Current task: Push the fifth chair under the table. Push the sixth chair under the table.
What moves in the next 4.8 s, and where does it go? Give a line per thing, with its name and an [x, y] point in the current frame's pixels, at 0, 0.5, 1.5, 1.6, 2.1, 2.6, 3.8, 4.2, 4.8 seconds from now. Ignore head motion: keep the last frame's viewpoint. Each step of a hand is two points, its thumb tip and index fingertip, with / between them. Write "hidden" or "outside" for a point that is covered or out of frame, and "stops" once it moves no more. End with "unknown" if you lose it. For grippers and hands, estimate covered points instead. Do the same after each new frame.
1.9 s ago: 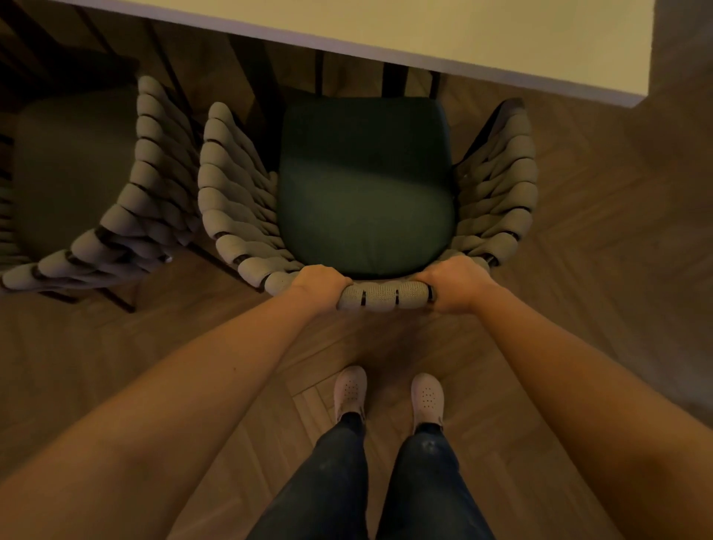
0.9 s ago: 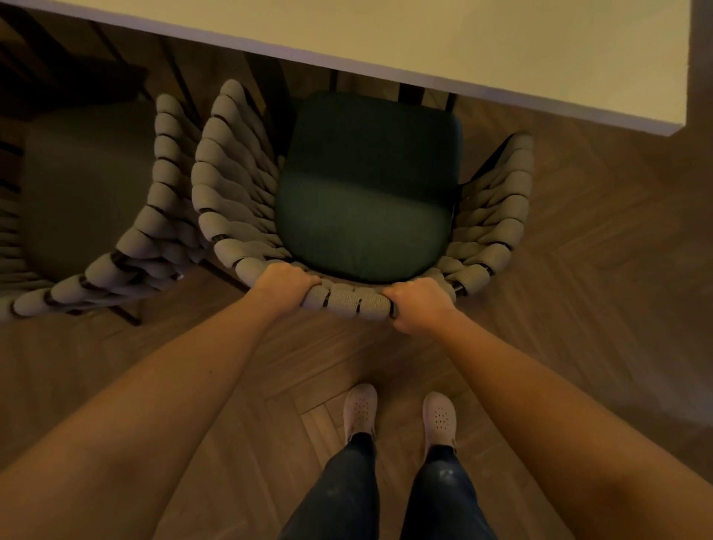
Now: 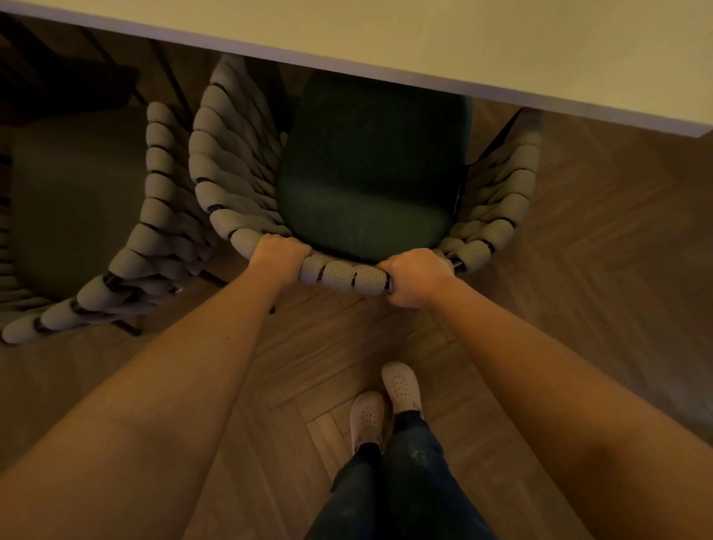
woven chair with dark green seat: [368, 187] [367, 185] [344, 178] stops
woven chair with olive seat: [98, 225] [98, 225] [98, 225] [98, 225] [80, 229] [48, 222] outside outside [3, 184]
left hand: [301, 269]/[306, 253] [292, 280]/[301, 240] outside outside outside outside outside outside outside
right hand: [381, 289]/[374, 276] [364, 300]/[369, 272] [46, 350]/[28, 294] [51, 339]/[31, 291] [59, 324]/[76, 312] [45, 321]/[61, 305] [40, 261]/[64, 243] [75, 253]/[115, 255] [108, 206]/[151, 209]

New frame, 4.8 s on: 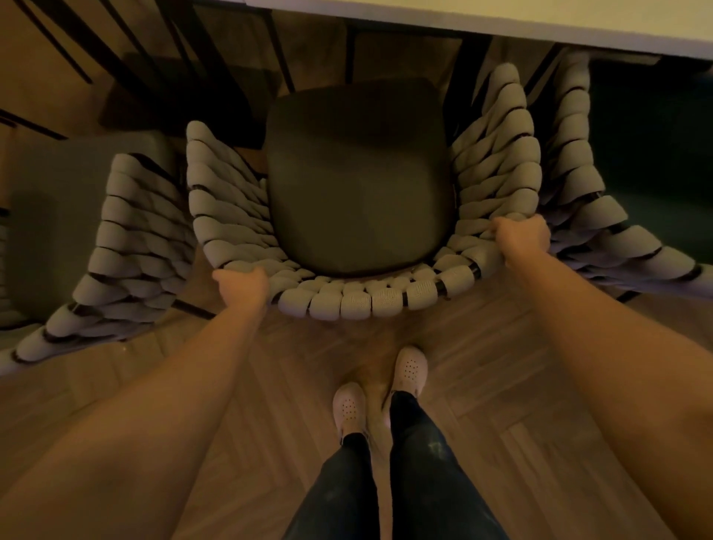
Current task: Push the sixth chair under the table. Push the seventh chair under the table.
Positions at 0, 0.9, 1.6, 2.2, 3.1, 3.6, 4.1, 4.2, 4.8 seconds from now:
woven chair with olive seat: [363, 200] [377, 195] [385, 151] [391, 146] [378, 129] stops
woven chair with olive seat: [80, 245] [80, 245] [80, 245] [80, 245] [80, 245] [80, 245] [108, 247] [112, 248] [145, 226]
left hand: [256, 267]/[221, 271] [330, 304]/[350, 277] [308, 224]/[333, 206] [310, 200]/[334, 187] [105, 340]/[66, 280] outside outside outside outside
right hand: [493, 222]/[520, 222] [440, 301]/[430, 280] [411, 241]/[411, 235] [410, 217]/[409, 214] [179, 293]/[172, 231] [4, 384]/[7, 334] outside/[12, 356] outside/[16, 354] outside/[21, 326]

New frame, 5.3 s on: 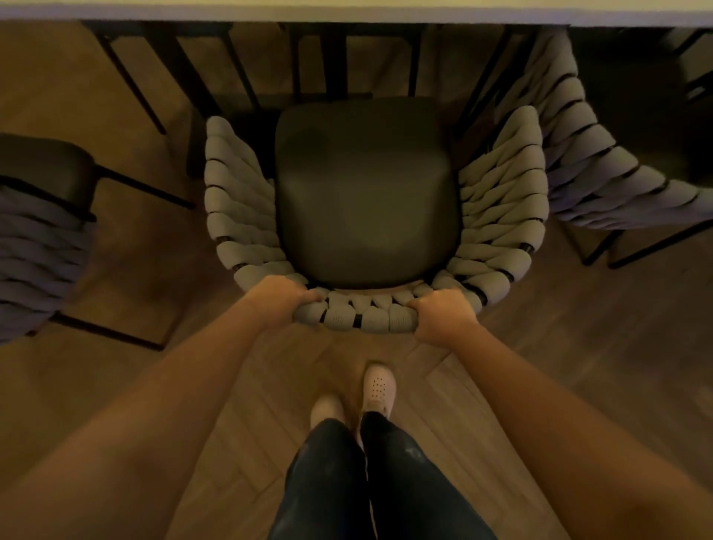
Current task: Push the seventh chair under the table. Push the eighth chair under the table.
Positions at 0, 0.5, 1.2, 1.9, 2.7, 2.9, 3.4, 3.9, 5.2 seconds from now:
woven chair with olive seat: [373, 214] [377, 209] [372, 189] [372, 154] [384, 143] [367, 148] stops
woven chair with olive seat: [42, 234] [42, 234] [42, 234] [42, 234] [42, 234] [42, 234] [42, 234] [42, 234] outside
left hand: [304, 303]/[327, 286] [317, 298]/[339, 282] [309, 258]/[330, 243] [303, 200]/[322, 187] [277, 223]/[297, 181] [226, 275]/[230, 228] outside outside outside
right hand: [411, 320]/[409, 314] [430, 307]/[423, 299] [412, 281]/[414, 278] [406, 214]/[410, 214] [383, 229]/[380, 194] [321, 223]/[319, 181] [30, 327]/[12, 271] outside outside

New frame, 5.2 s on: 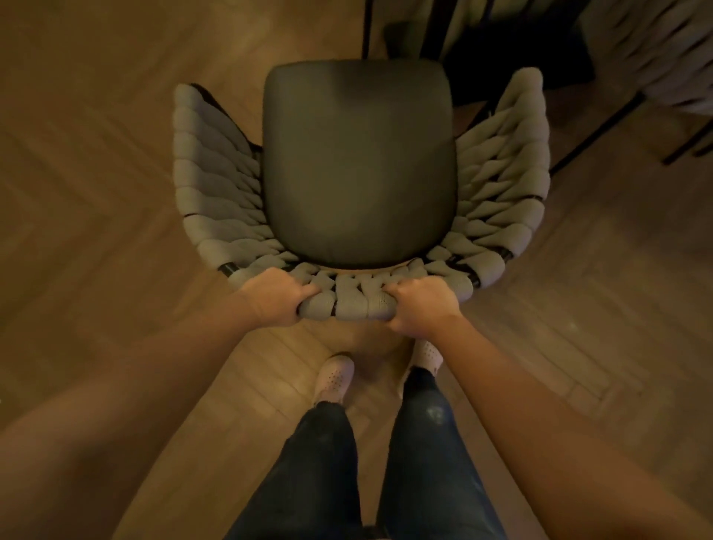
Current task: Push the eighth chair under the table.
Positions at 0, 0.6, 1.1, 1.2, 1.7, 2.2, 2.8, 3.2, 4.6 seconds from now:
woven chair with olive seat: [360, 189] [424, 121] [437, 118] [431, 121] [427, 127] [440, 105] [443, 98] [447, 102] [482, 59]
left hand: [308, 305]/[320, 287] [399, 216]/[405, 198] [438, 208]/[407, 187] [414, 155]/[385, 162] [315, 130]/[271, 132] [343, 129]/[300, 144] [488, 194]/[473, 154] [473, 184]/[482, 164] [508, 96]/[522, 85]
right hand: [379, 310]/[380, 284] [464, 217]/[459, 202] [483, 169]/[488, 179] [533, 153]/[528, 151] [583, 150]/[608, 155] [631, 94]/[649, 94] [604, 111]/[645, 71] [575, 165]/[553, 151] [611, 85]/[590, 78]

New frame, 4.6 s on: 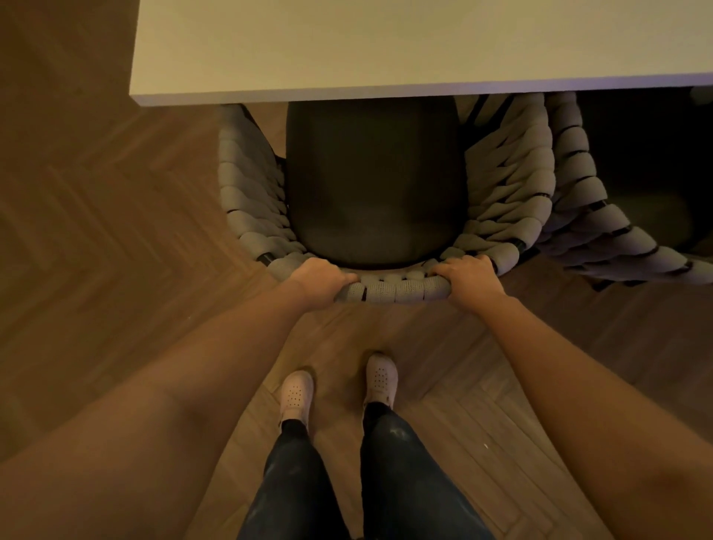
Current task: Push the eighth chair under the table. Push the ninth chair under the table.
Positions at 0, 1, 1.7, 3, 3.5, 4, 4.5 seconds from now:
woven chair with olive seat: [381, 200] [409, 197] [409, 197] hidden hidden hidden hidden
left hand: [337, 285]/[360, 270] [234, 285]/[238, 242] [7, 160]/[15, 131] outside outside outside outside
right hand: [441, 285]/[428, 270] [262, 277]/[263, 241] [47, 138]/[69, 105] outside outside outside outside

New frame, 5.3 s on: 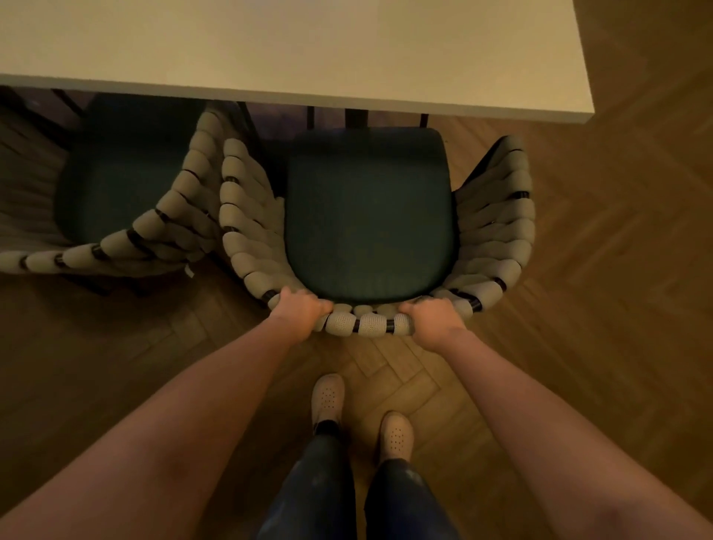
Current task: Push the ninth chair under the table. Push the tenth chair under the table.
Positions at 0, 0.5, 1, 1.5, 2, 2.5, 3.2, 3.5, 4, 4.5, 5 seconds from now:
woven chair with dark green seat: [373, 232] [394, 245] [396, 223] [392, 204] [385, 210] [393, 206] [391, 213] [391, 211] [422, 208] stops
left hand: [308, 323]/[329, 302] [336, 341]/[356, 321] [335, 306]/[355, 288] [332, 272]/[348, 260] [321, 283]/[342, 265] [334, 270]/[353, 256] [322, 276]/[345, 258] [322, 272]/[347, 254] [215, 281]/[226, 231] outside outside
right hand: [414, 321]/[400, 312] [444, 339]/[429, 327] [441, 308]/[424, 299] [437, 278]/[417, 273] [425, 285]/[411, 281] [437, 273]/[421, 265] [426, 282]/[413, 277] [425, 281]/[410, 272] [257, 264]/[270, 211] [78, 287]/[82, 231] [67, 273]/[70, 246]

